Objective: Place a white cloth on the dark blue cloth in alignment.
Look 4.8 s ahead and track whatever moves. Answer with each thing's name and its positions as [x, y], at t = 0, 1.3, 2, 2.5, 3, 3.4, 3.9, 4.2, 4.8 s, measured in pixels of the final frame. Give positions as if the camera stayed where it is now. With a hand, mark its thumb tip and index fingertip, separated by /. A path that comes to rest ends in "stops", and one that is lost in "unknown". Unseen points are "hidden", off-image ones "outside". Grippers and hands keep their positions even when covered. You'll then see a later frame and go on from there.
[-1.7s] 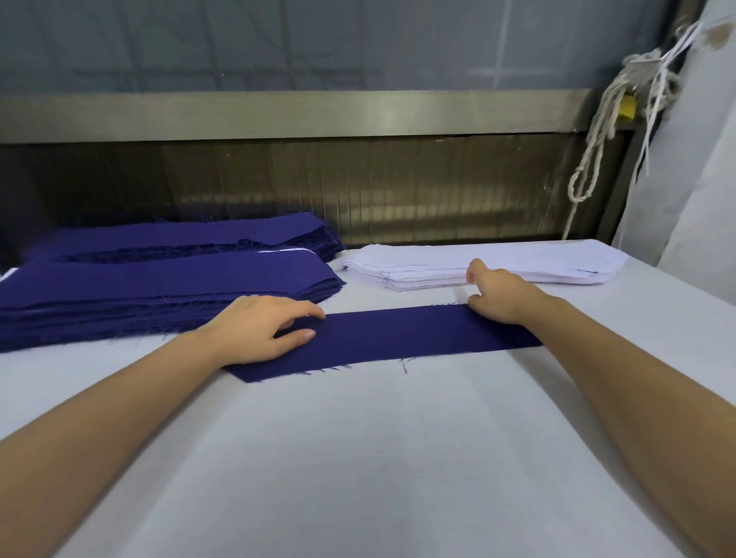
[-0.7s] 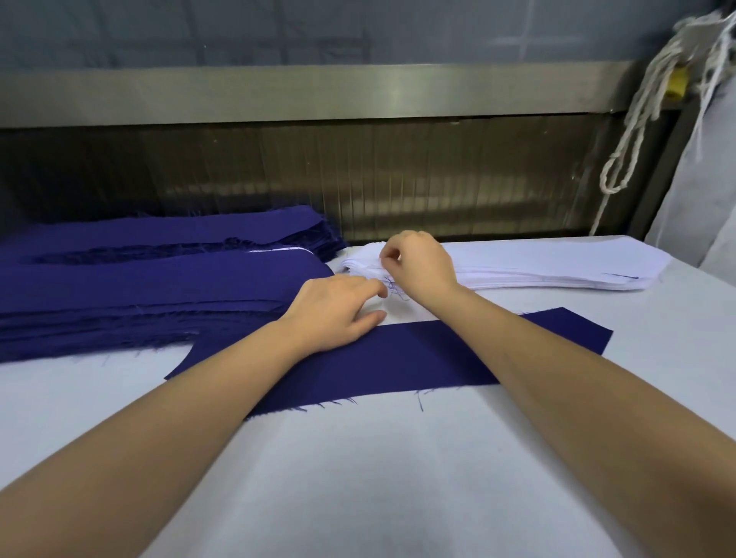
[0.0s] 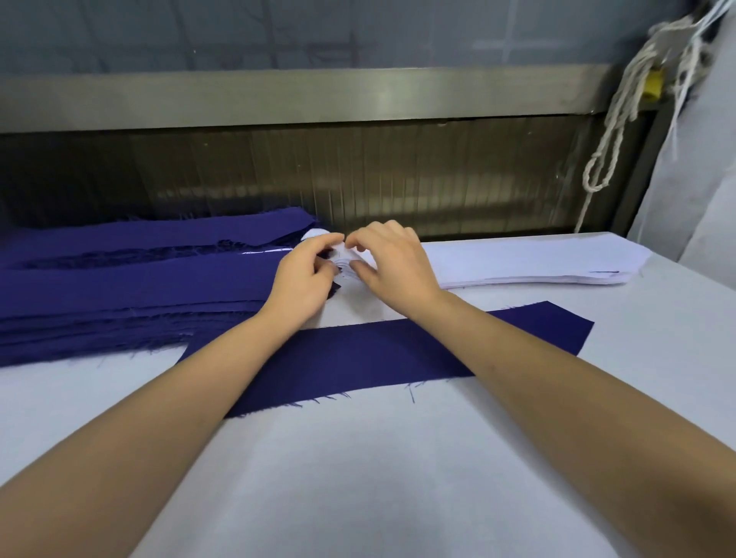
white cloth strip: [483, 257] [374, 322] [366, 324] [375, 345] stops
left hand: [325, 261]/[340, 231] [223, 303]/[228, 283] [208, 326]/[222, 313] [221, 353]/[238, 349] [224, 348]/[244, 347] [222, 359]/[247, 345] [229, 362]/[240, 355] [232, 357]/[238, 361] [223, 364]/[231, 365]
right hand: [354, 255]/[346, 241] [530, 292]/[502, 289] [519, 301]/[503, 291] [516, 309]/[506, 304] [529, 306]/[509, 308] [546, 301]/[518, 309] [525, 315]/[510, 320] [533, 318]/[504, 322] [536, 313]/[507, 321]

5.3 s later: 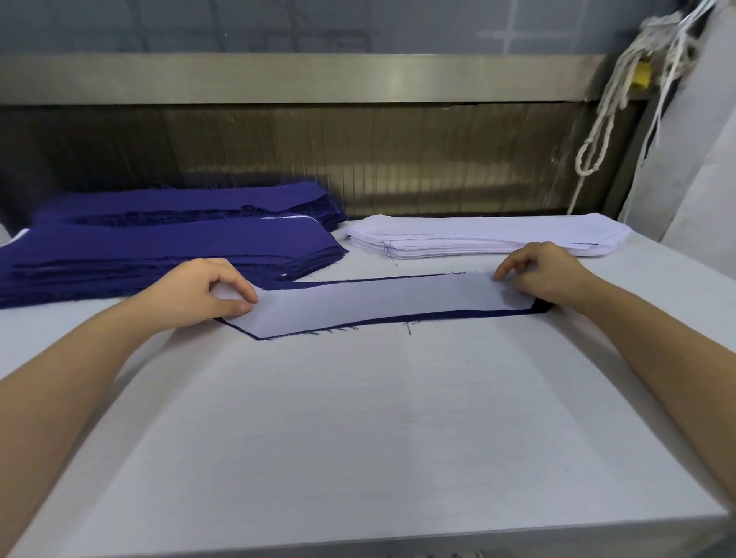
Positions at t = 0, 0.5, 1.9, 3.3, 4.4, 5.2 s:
white cloth strip: hidden hidden hidden [479, 228] [393, 231] [375, 256]
left hand: [250, 307]/[259, 301] [244, 301]/[258, 294] [242, 296]/[255, 292] [322, 241]/[332, 237] [264, 203]/[261, 204] [241, 246]/[247, 230]
right hand: [525, 280]/[497, 280] [518, 271]/[504, 276] [532, 268]/[521, 260] [390, 214]/[391, 225] [400, 249]/[404, 225] [480, 244]/[471, 245]

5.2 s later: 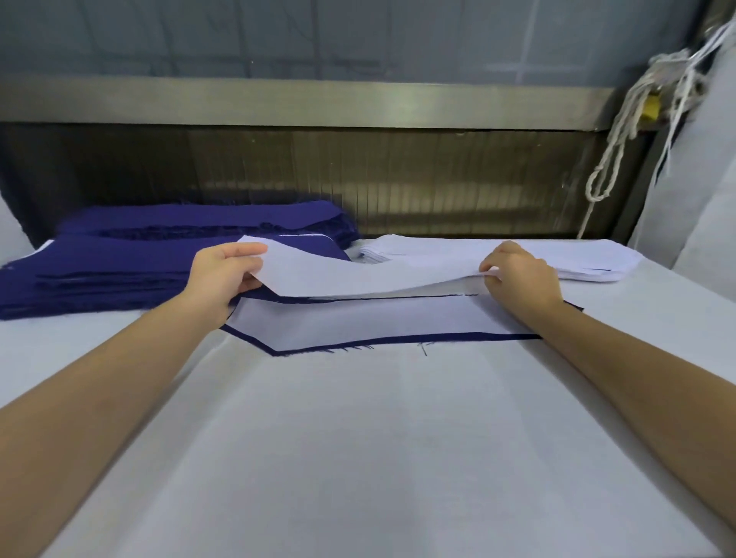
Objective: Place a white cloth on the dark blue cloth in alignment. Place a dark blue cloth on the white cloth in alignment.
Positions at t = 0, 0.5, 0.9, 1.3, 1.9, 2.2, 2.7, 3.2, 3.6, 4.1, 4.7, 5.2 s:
white cloth strip: [389, 276] [392, 305] [389, 313] [393, 298] [394, 316] [395, 315] [397, 316] [398, 315] [397, 316] [384, 324] stops
left hand: [259, 263]/[265, 247] [265, 291]/[271, 270] [268, 303]/[277, 287] [270, 297]/[280, 281] [269, 311]/[277, 296] [268, 316]/[279, 301] [267, 322]/[278, 305] [261, 319]/[272, 313] [263, 300]/[271, 297] [256, 231]/[254, 219] [252, 220]/[259, 217] [254, 219]/[256, 217]
right hand: [493, 267]/[484, 267] [529, 285]/[511, 287] [505, 286]/[499, 285] [534, 284]/[508, 285] [535, 301]/[513, 303] [532, 303]/[511, 304] [535, 302]/[515, 300] [534, 290]/[524, 293] [510, 292]/[505, 290] [347, 232]/[333, 217] [314, 212]/[303, 211] [306, 217]/[297, 209]

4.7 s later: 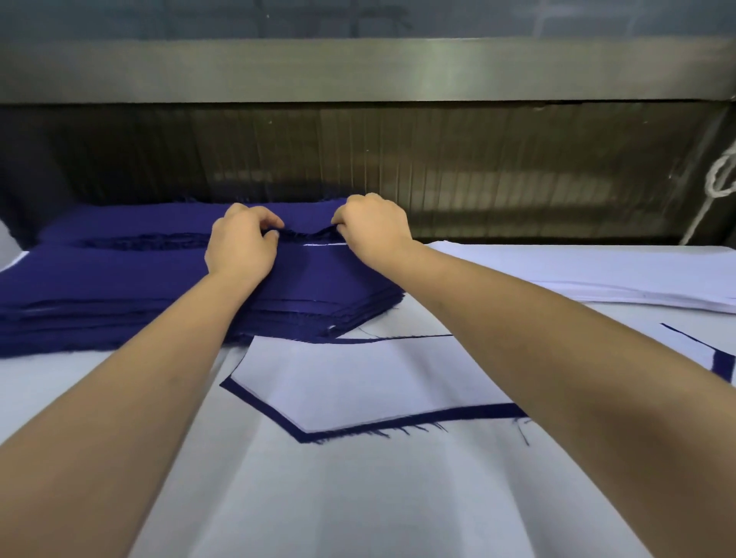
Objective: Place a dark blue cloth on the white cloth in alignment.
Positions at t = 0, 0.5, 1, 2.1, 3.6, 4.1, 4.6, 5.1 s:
dark blue cloth strip: [213, 216] [208, 216] [202, 213] [423, 307] [464, 362] [459, 365] stops
left hand: [269, 225]/[277, 221] [271, 224]/[274, 221] [261, 214]/[264, 197] [278, 293]/[295, 279] [277, 343]/[300, 284] [265, 346]/[301, 314] [277, 367]/[308, 335] [297, 376]/[316, 339]
right hand: [346, 214]/[332, 212] [336, 220]/[324, 209] [342, 195]/[330, 194] [629, 273]/[615, 307] [659, 328]/[634, 332] [659, 336]/[636, 338] [665, 335]/[646, 340] [642, 328]/[658, 326]

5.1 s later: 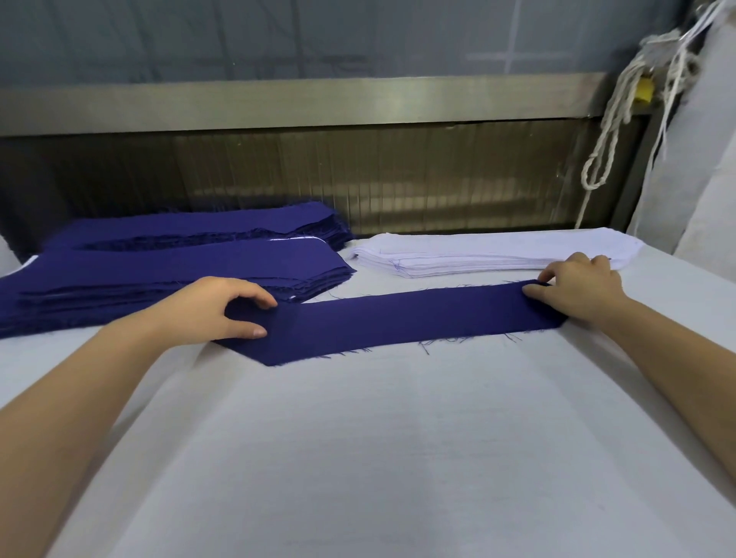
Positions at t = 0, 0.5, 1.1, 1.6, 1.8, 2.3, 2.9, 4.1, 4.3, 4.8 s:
dark blue cloth strip: [391, 319] [392, 321] [366, 274] [249, 253] [208, 245] [185, 259] stops
dark blue cloth strip: hidden hidden hidden hidden hidden [197, 221] [197, 221] [210, 216] [211, 216] [240, 220]
left hand: [267, 331]/[280, 304] [268, 342]/[281, 303] [225, 280]/[229, 259] [108, 228]/[115, 225] [58, 234]/[67, 225] outside [90, 244]/[44, 237] [191, 218]/[196, 214] [180, 215]/[190, 210] [188, 229]/[195, 225]
right hand: [525, 284]/[540, 284] [524, 283]/[539, 287] [512, 244]/[520, 246] [395, 230]/[395, 224] [346, 230]/[347, 226] [318, 240]/[332, 222] [287, 223]/[283, 210] [265, 194]/[266, 198] [274, 190]/[267, 193] [323, 224]/[319, 217]

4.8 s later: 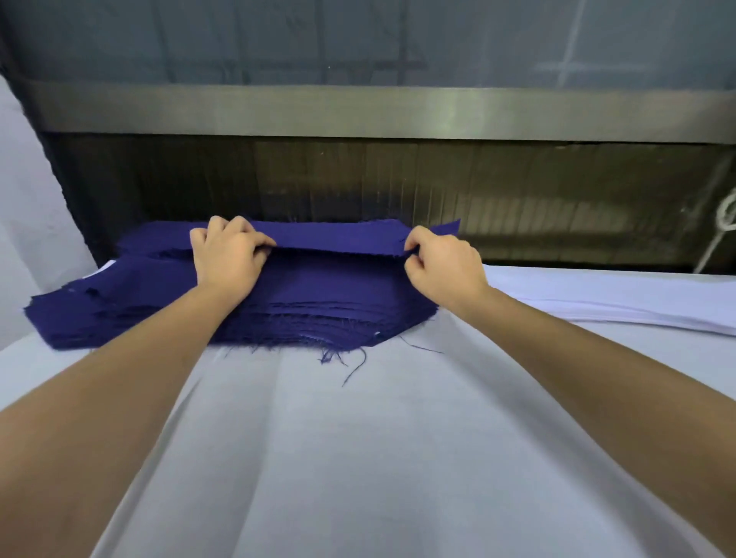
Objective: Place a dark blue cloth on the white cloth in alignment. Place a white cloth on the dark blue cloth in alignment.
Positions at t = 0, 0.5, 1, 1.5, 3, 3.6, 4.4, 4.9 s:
dark blue cloth strip: [316, 236] [386, 281] [460, 352] [478, 374] [492, 380] stops
white cloth strip: hidden hidden hidden [638, 299] [629, 291] [622, 288] [566, 261] [551, 284]
left hand: [264, 242]/[270, 238] [346, 283]/[357, 272] [413, 367]/[425, 351] [426, 376]/[432, 343] [463, 263]/[465, 241] [468, 242]/[477, 243] [448, 220]/[459, 218] [388, 254]/[390, 245]
right hand: [413, 251]/[407, 241] [527, 324]/[525, 323] [582, 368]/[595, 377] [561, 368]/[582, 354] [498, 260]/[490, 266] [509, 258]/[504, 248] [580, 264]/[562, 249] [666, 285]/[639, 273]

